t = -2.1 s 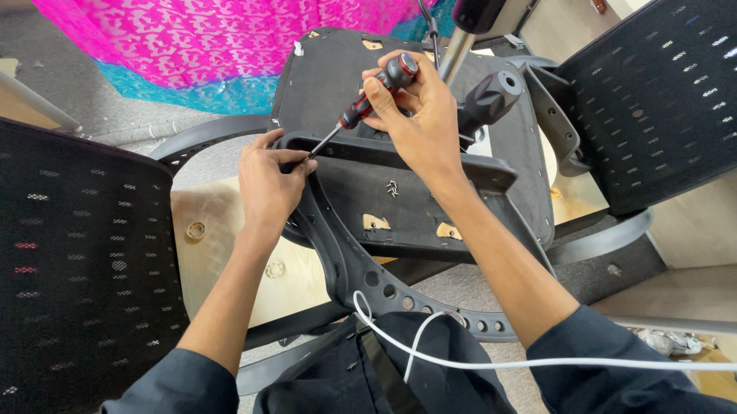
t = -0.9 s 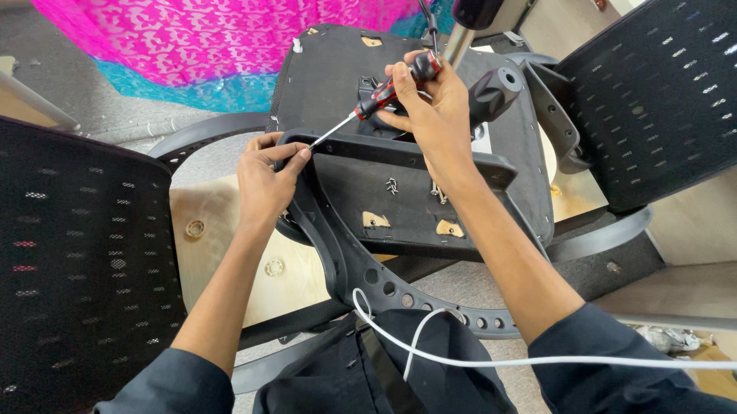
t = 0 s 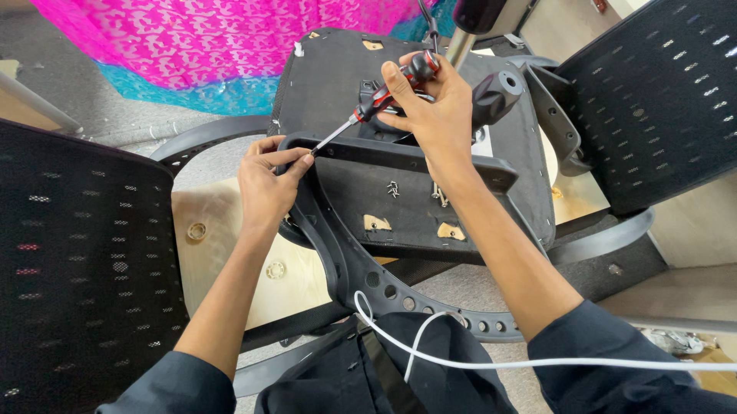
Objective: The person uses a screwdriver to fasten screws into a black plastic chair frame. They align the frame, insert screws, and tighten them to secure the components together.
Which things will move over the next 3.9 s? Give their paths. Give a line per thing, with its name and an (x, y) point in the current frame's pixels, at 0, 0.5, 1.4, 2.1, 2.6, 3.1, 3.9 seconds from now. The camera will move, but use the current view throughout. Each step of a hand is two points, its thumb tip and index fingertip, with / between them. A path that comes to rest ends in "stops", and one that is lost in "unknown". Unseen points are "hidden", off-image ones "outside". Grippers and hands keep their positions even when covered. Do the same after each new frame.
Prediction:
red and black screwdriver: (373, 103) (372, 103) (322, 113) (322, 111) (334, 99) (337, 106) (331, 110)
left hand: (311, 159)/(306, 146) (313, 160)/(306, 145) (297, 178)/(314, 177) (300, 181)/(316, 179) stops
right hand: (387, 67)/(398, 69) (378, 67)/(395, 68) (301, 120)/(308, 70) (295, 120)/(314, 82) (317, 95)/(334, 66) (308, 108)/(342, 107) (306, 118)/(340, 113)

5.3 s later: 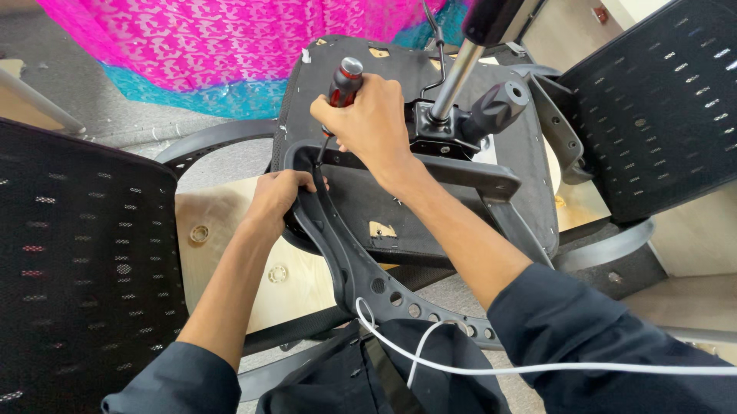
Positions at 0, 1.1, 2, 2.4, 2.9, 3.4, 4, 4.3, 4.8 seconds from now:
red and black screwdriver: (337, 106) (345, 120) (331, 107) (317, 111) (329, 109) (329, 115) (335, 111) (330, 108) (338, 113)
right hand: (320, 99)/(338, 119) (320, 124)/(348, 134) (315, 125)/(329, 114) (299, 119)/(322, 115) (307, 129)/(327, 104) (313, 138)/(324, 117) (298, 122)/(329, 115) (318, 127)/(324, 111) (309, 117)/(336, 130)

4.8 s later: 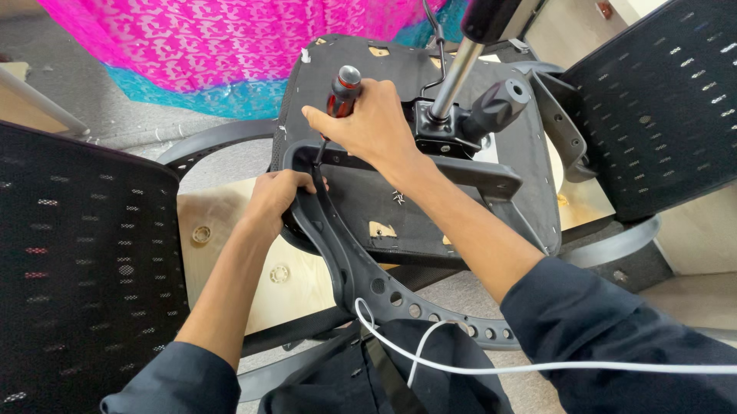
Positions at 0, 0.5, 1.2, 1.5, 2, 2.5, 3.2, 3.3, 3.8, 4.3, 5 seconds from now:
red and black screwdriver: (337, 110) (328, 104) (318, 107) (317, 107) (320, 106) (320, 105) (321, 107) (321, 107) (323, 104) (317, 107) (317, 105)
right hand: (308, 114)/(335, 128) (317, 123)/(316, 92) (289, 121)/(317, 101) (305, 124)/(302, 86) (308, 124)/(312, 92) (309, 122)/(311, 91) (311, 123)/(313, 91) (312, 123)/(312, 91) (312, 120)/(312, 90) (307, 122)/(311, 92) (304, 121)/(308, 90)

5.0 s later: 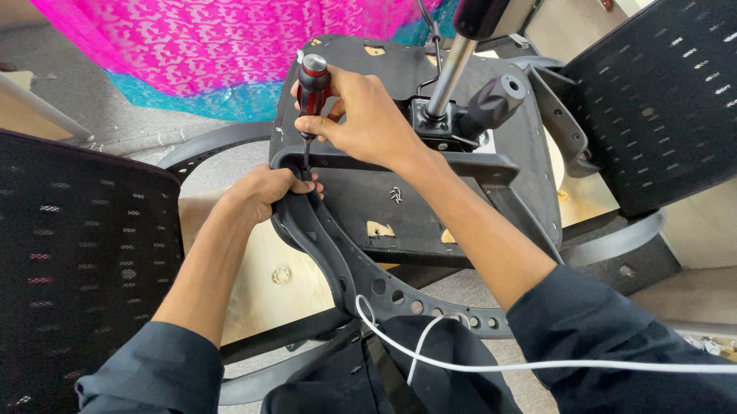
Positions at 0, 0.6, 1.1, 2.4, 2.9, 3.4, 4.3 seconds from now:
red and black screwdriver: (310, 107) (309, 109) (307, 105) (313, 114) (320, 126) (326, 115) (315, 117)
right hand: (298, 124)/(301, 92) (295, 125)/(297, 95) (295, 122)/(295, 93) (293, 131)/(317, 98) (325, 129)/(327, 124) (324, 137)/(319, 97) (314, 135)/(321, 104)

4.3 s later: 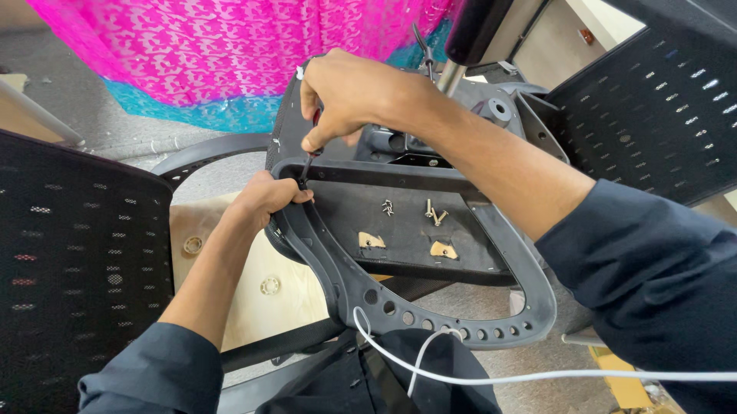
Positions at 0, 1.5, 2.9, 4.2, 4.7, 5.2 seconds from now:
red and black screwdriver: (317, 129) (293, 133) (291, 138) (278, 161) (283, 151) (270, 162)
right hand: (315, 146)/(323, 117) (289, 143)/(299, 124) (275, 151)/(297, 127) (260, 128)/(263, 161) (262, 115)/(284, 153) (241, 138)/(254, 169)

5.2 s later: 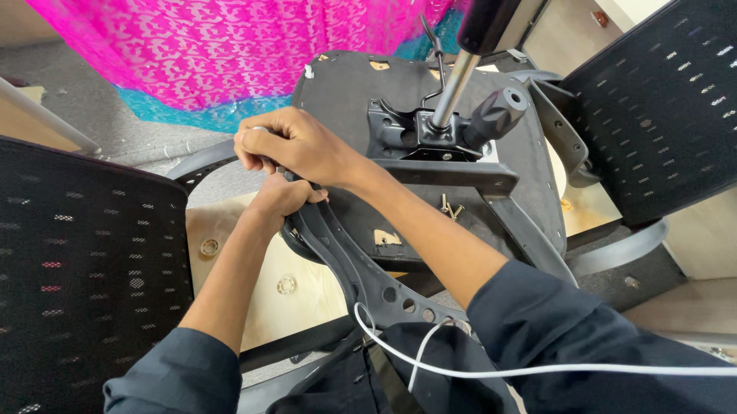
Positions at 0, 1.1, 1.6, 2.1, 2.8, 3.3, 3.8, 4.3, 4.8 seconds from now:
red and black screwdriver: (276, 159) (277, 147) (287, 149) (283, 146) (274, 141) (289, 135) (293, 129) (289, 133) (290, 135)
left hand: (320, 195)/(314, 177) (318, 178)/(319, 170) (316, 193)/(310, 192) (319, 176)/(312, 171) (314, 190)/(312, 188) stops
right hand: (247, 136)/(262, 166) (243, 137)/(245, 147) (259, 114)/(279, 153) (250, 112)/(265, 144) (248, 138)/(257, 120) (254, 115)/(281, 88) (253, 91)/(281, 98) (277, 145)/(278, 117) (283, 128)/(297, 118)

